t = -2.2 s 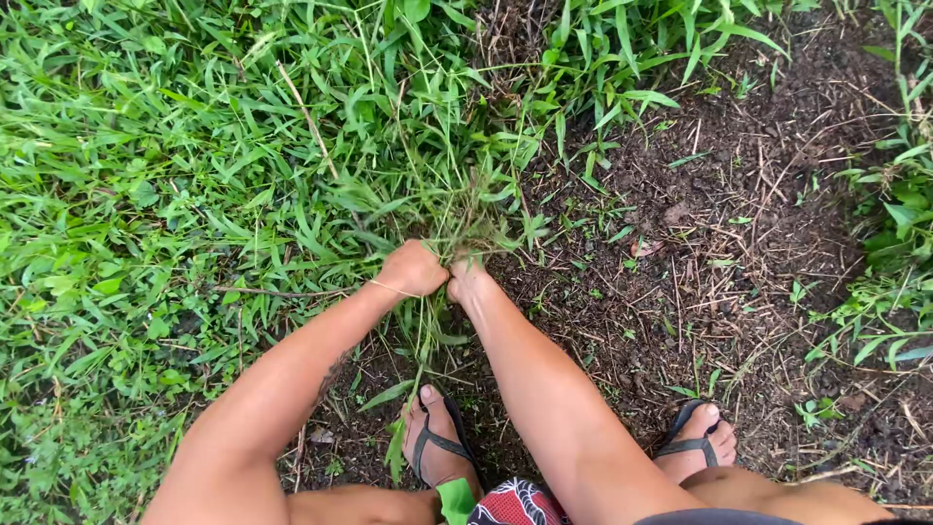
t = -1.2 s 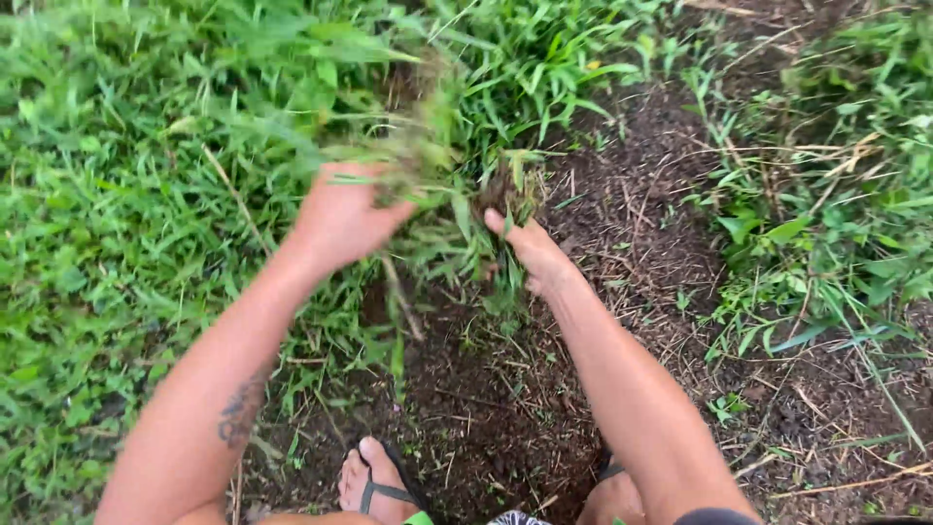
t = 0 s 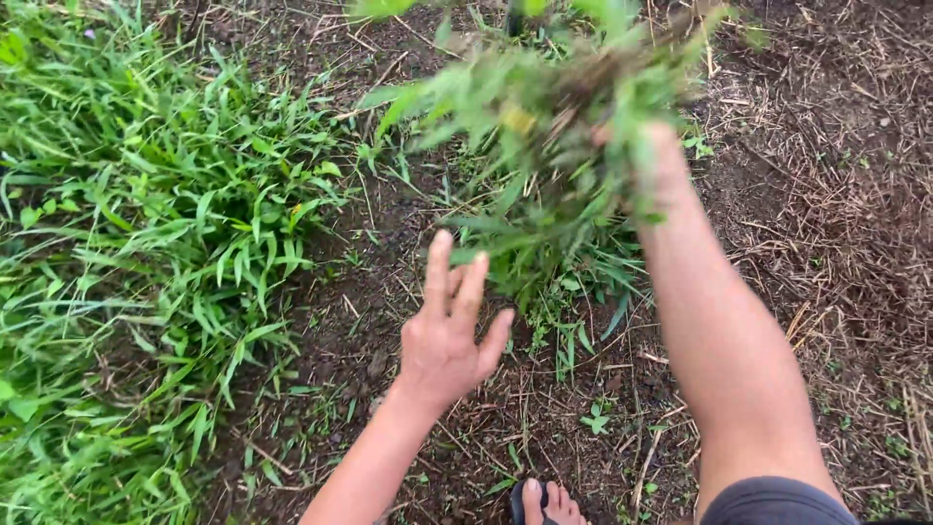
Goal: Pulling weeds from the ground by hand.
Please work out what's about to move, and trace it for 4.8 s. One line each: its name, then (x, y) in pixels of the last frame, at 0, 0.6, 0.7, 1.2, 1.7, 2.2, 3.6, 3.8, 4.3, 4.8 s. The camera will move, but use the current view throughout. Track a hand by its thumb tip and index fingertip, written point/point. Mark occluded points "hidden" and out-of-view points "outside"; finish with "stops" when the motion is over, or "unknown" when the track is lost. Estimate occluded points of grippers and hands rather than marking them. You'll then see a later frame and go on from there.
leafy bunch of grass weeds: (561, 124) (561, 96) (539, 99) (539, 99) hidden hidden hidden hidden hidden hidden
left hand: (506, 312)/(479, 256) (355, 388)/(332, 352) (338, 408)/(314, 371) (272, 428)/(247, 404) outside outside outside outside outside outside
right hand: (605, 127)/(611, 104) (523, 112)/(576, 71) (520, 116)/(565, 81) (549, 73)/(602, 30) (310, 271)/(322, 272) outside outside outside outside outside

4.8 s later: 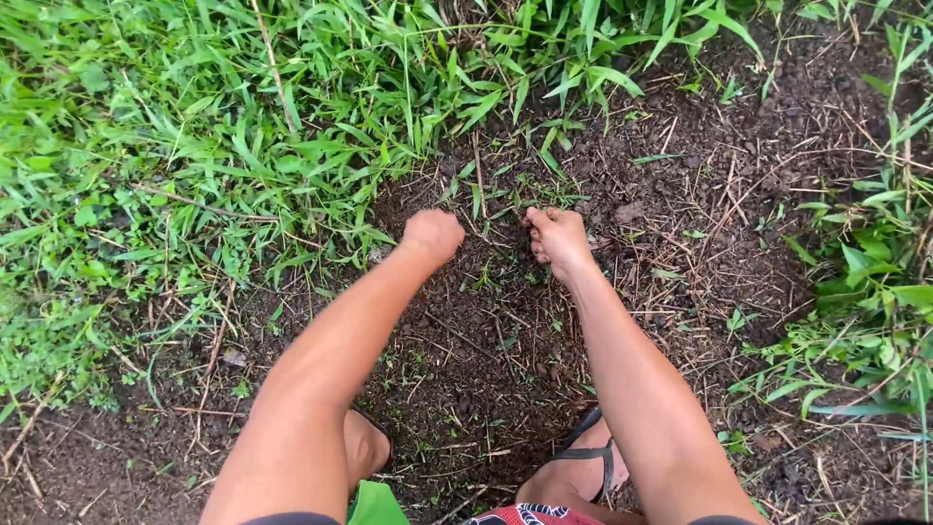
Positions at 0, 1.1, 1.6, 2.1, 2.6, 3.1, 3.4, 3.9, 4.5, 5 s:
small bunch of weeds with muddy roots: (534, 226) (390, 275) (412, 276) (570, 278) (509, 268) (521, 272) (525, 270) (526, 243) (553, 254) (555, 248)
thin grass tuft with roots: hidden hidden hidden hidden hidden hidden hidden hidden (486, 96) (460, 72)
left hand: (441, 242)/(441, 241) (374, 260)/(370, 260) (376, 243)/(384, 235) (407, 211)/(404, 212) (440, 215)/(456, 200) (430, 210)/(427, 203) (413, 209)/(404, 204) (440, 97)/(423, 97) (492, 138)/(482, 130) (446, 100)/(434, 100)
right hand: (529, 211)/(532, 224) (396, 248)/(390, 262) (408, 250)/(401, 253) (590, 236)/(580, 249) (528, 226)/(518, 237) (539, 231)/(531, 243) (545, 228)/(535, 242) (549, 201)/(538, 216) (575, 217)/(565, 229) (577, 208)/(568, 221)

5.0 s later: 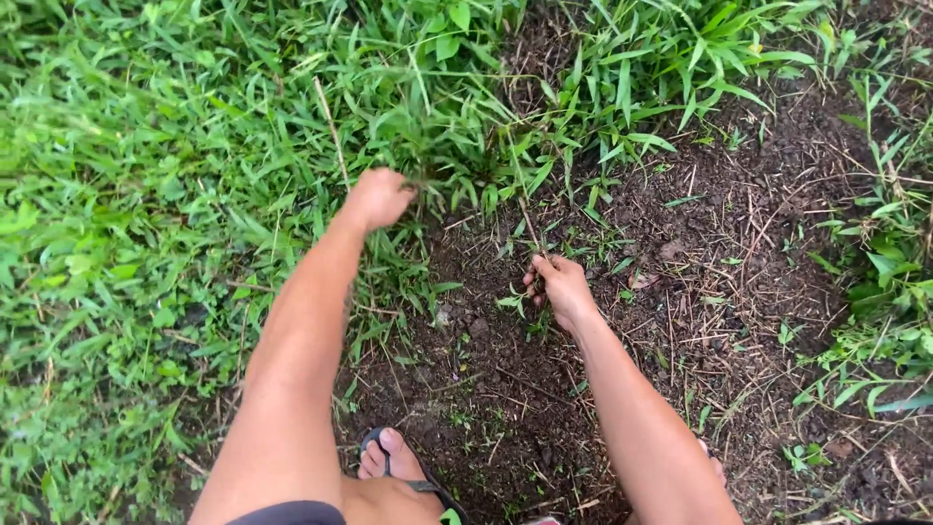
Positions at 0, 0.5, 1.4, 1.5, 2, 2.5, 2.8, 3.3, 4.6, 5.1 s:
small bunch of weeds with muddy roots: (526, 295) (529, 279) (451, 176) (455, 195) (478, 225) (477, 268) (399, 196) (462, 209) outside hidden
thin grass tuft with roots: (417, 172) (350, 157) (309, 138) (313, 137) (353, 139) (341, 172) hidden hidden hidden hidden
left hand: (410, 195)/(401, 197) (321, 180)/(323, 184) (294, 185)/(296, 194) (298, 180)/(300, 191) (332, 182)/(330, 193) (344, 206)/(351, 210) (375, 236)/(376, 230) (435, 267)/(443, 259) outside (791, 331)/(781, 319)
right hand: (536, 257)/(531, 270) (537, 241)/(533, 254) (465, 156)/(440, 157) (467, 168)/(450, 165) (492, 182)/(484, 194) (477, 217)/(462, 228) (404, 149)/(387, 156) (478, 176)/(466, 177) outside unknown

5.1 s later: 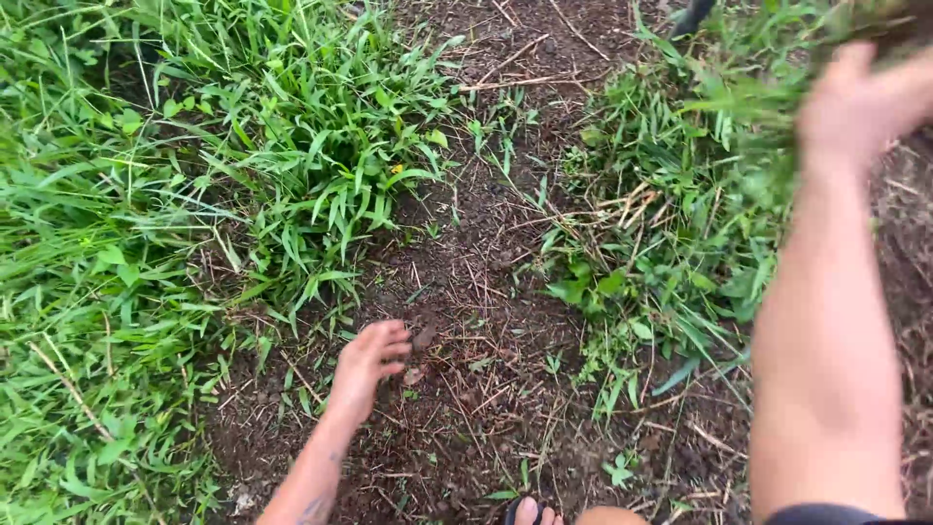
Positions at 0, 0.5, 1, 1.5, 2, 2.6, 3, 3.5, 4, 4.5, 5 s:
small bunch of weeds with muddy roots: (831, 66) (674, 113) hidden hidden hidden hidden hidden hidden hidden hidden hidden
bunch of long grass with soil: hidden hidden hidden hidden (299, 259) (297, 257) (311, 285) (365, 266) (318, 270) (307, 269) (300, 303)
left hand: (383, 327)/(398, 324) (299, 332)/(288, 332) (330, 267)/(340, 247) (285, 261)/(285, 265) (275, 280)/(276, 271) (256, 258)/(254, 258) (268, 227)/(277, 219) (298, 248)/(294, 225) (301, 262)/(301, 242) (292, 259)/(290, 247) (265, 293)/(273, 279)
right hand: (812, 63)/(854, 49) (682, 146)/(706, 152) (402, 270)/(411, 240) (359, 256)/(368, 258) (315, 227)/(304, 229) (312, 241)/(316, 243) (314, 263)/(316, 262) (384, 228)/(371, 238) (313, 227)/(320, 227) (314, 231)/(308, 235) (314, 271)/(314, 286)

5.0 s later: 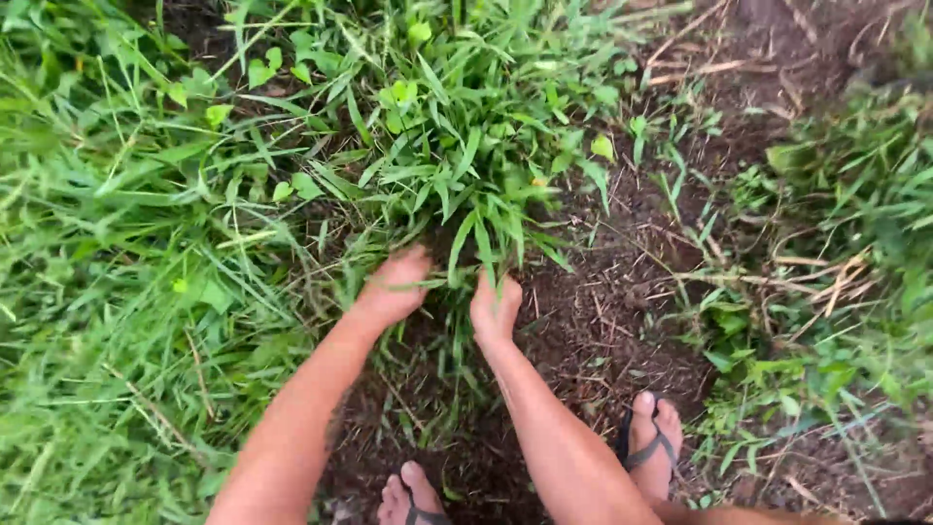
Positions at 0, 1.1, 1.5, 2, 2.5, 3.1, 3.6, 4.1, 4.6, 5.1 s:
bunch of long grass with soil: (466, 299) (396, 255) (407, 265) (527, 289) (609, 283) (437, 301) (442, 283) (423, 297) (414, 275) (395, 226)
left hand: (428, 280)/(434, 263) (408, 294)/(402, 289) (417, 316)/(416, 311) (423, 260)/(418, 260) (434, 318)/(428, 329) (421, 316)/(416, 323) (417, 301)/(417, 309) (395, 244)/(389, 218) (336, 231)/(337, 215) (389, 247)/(388, 240)
right hand: (488, 265)/(484, 283) (412, 244)/(395, 248) (431, 260)/(420, 265) (535, 257)/(520, 259) (628, 258)/(626, 260) (431, 283)/(425, 285) (436, 258)/(432, 263) (420, 276)/(407, 285) (435, 245)/(419, 247) (393, 203)/(387, 212)

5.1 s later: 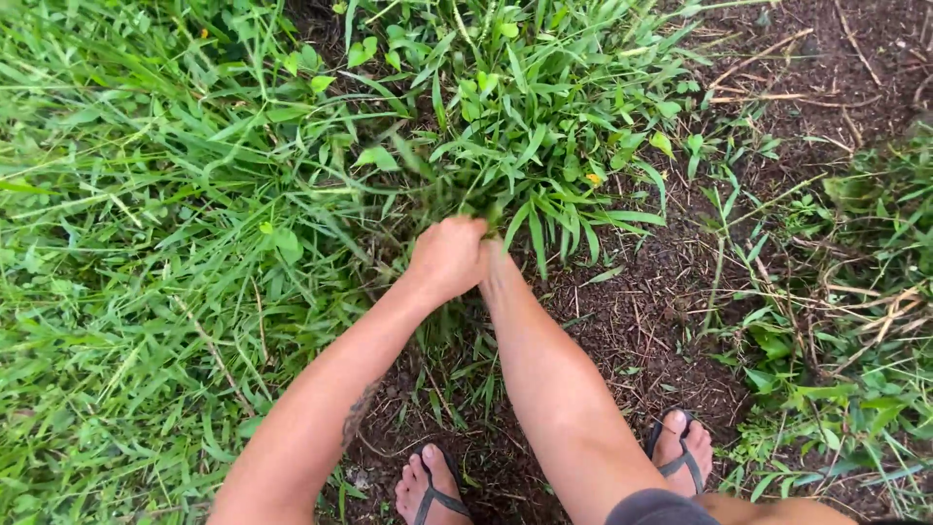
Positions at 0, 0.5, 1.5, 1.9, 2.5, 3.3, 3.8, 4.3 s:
bunch of long grass with soil: (474, 233) (473, 268) (454, 301) (530, 277) (704, 232) outside outside outside
left hand: (477, 249)/(475, 243) (470, 247)/(457, 249) (455, 301)/(455, 285) (495, 262)/(474, 222) (578, 253)/(590, 177) (707, 212)/(700, 173) (600, 206)/(585, 167) (580, 272)/(565, 263)
right hand: (468, 215)/(462, 222) (479, 260)/(472, 274) (441, 253)/(436, 252) (541, 279)/(550, 264) (691, 249)/(713, 204) outside outside (740, 425)/(747, 433)

